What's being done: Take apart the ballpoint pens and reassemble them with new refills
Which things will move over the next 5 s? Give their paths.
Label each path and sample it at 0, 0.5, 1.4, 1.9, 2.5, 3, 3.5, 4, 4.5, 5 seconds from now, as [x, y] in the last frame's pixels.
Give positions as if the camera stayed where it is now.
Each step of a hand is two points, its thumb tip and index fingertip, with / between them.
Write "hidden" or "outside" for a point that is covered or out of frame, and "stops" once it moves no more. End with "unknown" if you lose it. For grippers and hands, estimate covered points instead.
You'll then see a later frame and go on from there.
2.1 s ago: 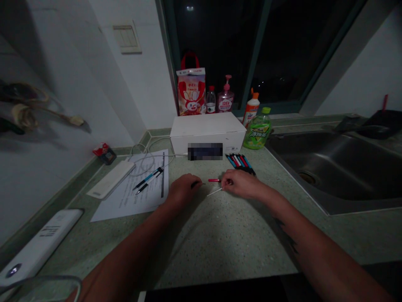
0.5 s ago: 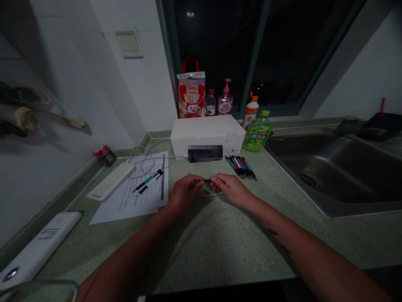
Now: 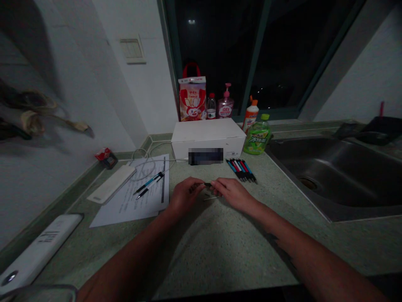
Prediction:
black pen grip section: [207, 185] [211, 185] [212, 185] [213, 192] [212, 190] [211, 186] stops
right hand: [211, 184]/[211, 191] [210, 187]/[210, 186] [211, 186]/[211, 190] [214, 197]/[210, 195] [214, 195]/[213, 192] [212, 188]/[211, 187] [211, 187]/[211, 186] [211, 186]/[211, 189] [212, 189]/[212, 189] [211, 189]/[211, 187]

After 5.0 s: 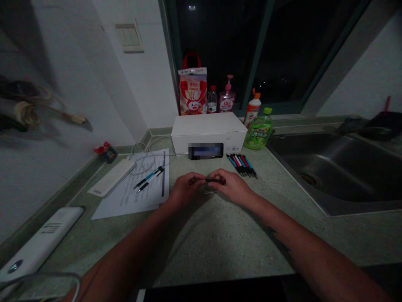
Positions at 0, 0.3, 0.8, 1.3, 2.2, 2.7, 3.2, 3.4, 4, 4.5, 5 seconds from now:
red ballpoint pen barrel: [213, 180] [213, 180] [213, 180] [213, 180] [216, 179] [217, 180] [216, 180] [213, 181] [221, 173] [222, 171] [214, 177]
black pen grip section: [212, 180] [211, 184] [218, 200] stops
thin white pen refill: [212, 192] [212, 192] [211, 190] [211, 190] [216, 190] [216, 190] [216, 190] [216, 190] [216, 191] [206, 173] [204, 176]
left hand: [205, 181]/[205, 181] [207, 188]/[208, 187] [205, 187]/[207, 189] [199, 188]/[201, 191] [208, 188]/[213, 182] [210, 187]/[211, 190] [203, 180]/[204, 184] [204, 182]/[206, 185] [204, 189]/[206, 191] [195, 173]/[198, 174] [206, 179]/[204, 168]
right hand: [211, 184]/[211, 182] [213, 179]/[214, 184] [219, 189]/[219, 191] [221, 188]/[221, 190] [218, 178]/[217, 179] [220, 180]/[219, 181] [219, 181]/[219, 180] [217, 183]/[216, 182] [218, 174]/[216, 171] [224, 171]/[218, 170] [218, 180]/[207, 173]

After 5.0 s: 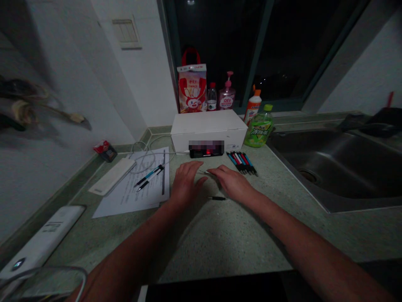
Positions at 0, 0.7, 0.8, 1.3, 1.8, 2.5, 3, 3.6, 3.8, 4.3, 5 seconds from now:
black pen grip section: [218, 198] [194, 169] [194, 170] [201, 176] [201, 178] [204, 175] [204, 175] [204, 176] [204, 176] [204, 174] [214, 185]
left hand: [205, 177]/[204, 166] [194, 170]/[197, 168] [194, 171]/[198, 169] [202, 178]/[206, 175] [203, 180]/[204, 177] [201, 174]/[200, 174] [201, 175]/[200, 175] [201, 175]/[201, 173] [201, 174]/[200, 173] [199, 175]/[200, 174] [215, 191]/[210, 190]
right hand: [218, 178]/[207, 171] [224, 173]/[213, 168] [225, 173]/[213, 168] [214, 178]/[208, 176] [213, 178]/[209, 178] [214, 176]/[211, 177] [214, 177]/[211, 177] [213, 177]/[210, 178] [213, 178]/[210, 178] [214, 174]/[214, 172] [220, 162]/[217, 154]

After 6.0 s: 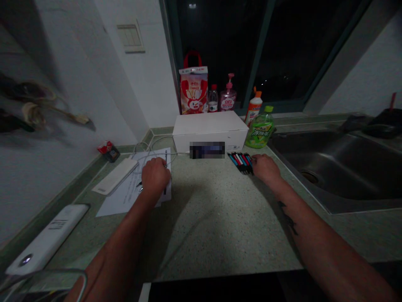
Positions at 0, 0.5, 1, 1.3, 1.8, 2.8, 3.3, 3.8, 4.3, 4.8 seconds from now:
white ballpoint pen barrel: [169, 172] [177, 170] [215, 176] [214, 177] [216, 178] [217, 179] [215, 177] [218, 174] [218, 180] [218, 175]
black pen grip section: hidden hidden [203, 177] [202, 179] [203, 180] [204, 181] [204, 181] [196, 180] [192, 176] [195, 177]
thin white pen refill: hidden hidden hidden hidden hidden hidden hidden [207, 176] [200, 171] [205, 174]
left hand: [164, 168]/[164, 166] [174, 175]/[174, 172] [202, 178]/[204, 178] [203, 179]/[204, 176] [205, 183]/[208, 180] [204, 183]/[208, 181] [205, 182]/[207, 185] [200, 178]/[202, 181] [194, 175]/[196, 177] [199, 177]/[201, 178]
right hand: [253, 161]/[251, 159] [233, 161]/[230, 160] [217, 178]/[214, 178] [218, 179]/[214, 178] [214, 180]/[213, 178] [214, 182]/[213, 179] [217, 179]/[215, 178] [219, 174]/[217, 174] [222, 179]/[216, 179] [219, 177]/[216, 174]

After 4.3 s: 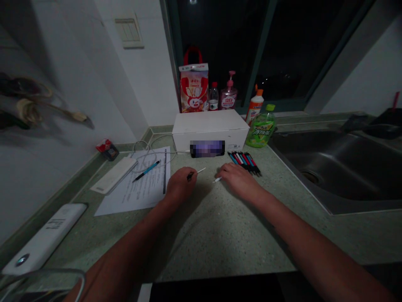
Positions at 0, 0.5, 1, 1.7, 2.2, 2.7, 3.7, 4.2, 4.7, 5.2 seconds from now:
black pen grip section: [192, 175] [195, 176] [198, 179] [196, 182] [204, 183] [211, 174] [211, 176] [217, 174] [215, 183] [215, 176]
thin white pen refill: [200, 170] [205, 173] [209, 178] [215, 183] [215, 186] [215, 189] stops
left hand: [194, 174]/[196, 176] [199, 176]/[201, 177] [202, 181]/[205, 172] [199, 179]/[200, 181] [210, 185]/[211, 173] [203, 177]/[205, 175] [204, 177]/[206, 177] [202, 175]/[203, 175] [199, 179]/[201, 179] [207, 179]/[207, 180]
right hand: [222, 178]/[216, 178] [220, 176]/[217, 173] [217, 177]/[217, 178] [226, 179]/[224, 181] [213, 187]/[209, 181] [218, 173]/[217, 174] [212, 176]/[212, 180] [216, 177]/[214, 174] [214, 188]/[211, 185] [214, 179]/[213, 178]

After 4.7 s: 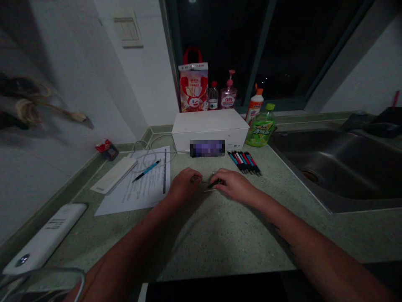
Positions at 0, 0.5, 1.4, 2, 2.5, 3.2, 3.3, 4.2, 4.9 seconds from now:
black pen grip section: [215, 183] [215, 176] [212, 177] [213, 176] [214, 174] [219, 196] stops
left hand: [199, 179]/[201, 179] [207, 179]/[207, 180] [207, 180]/[208, 178] [205, 177]/[206, 176] [206, 177]/[206, 176] [211, 196]/[213, 195] [208, 188]/[209, 188] [201, 185]/[204, 188] [211, 183]/[213, 182]
right hand: [214, 187]/[211, 185] [214, 179]/[213, 178] [214, 175]/[214, 184] [211, 180]/[211, 173] [212, 178]/[212, 177] [219, 185]/[219, 185] [220, 187]/[219, 187] [221, 185]/[221, 187] [221, 177]/[219, 177]

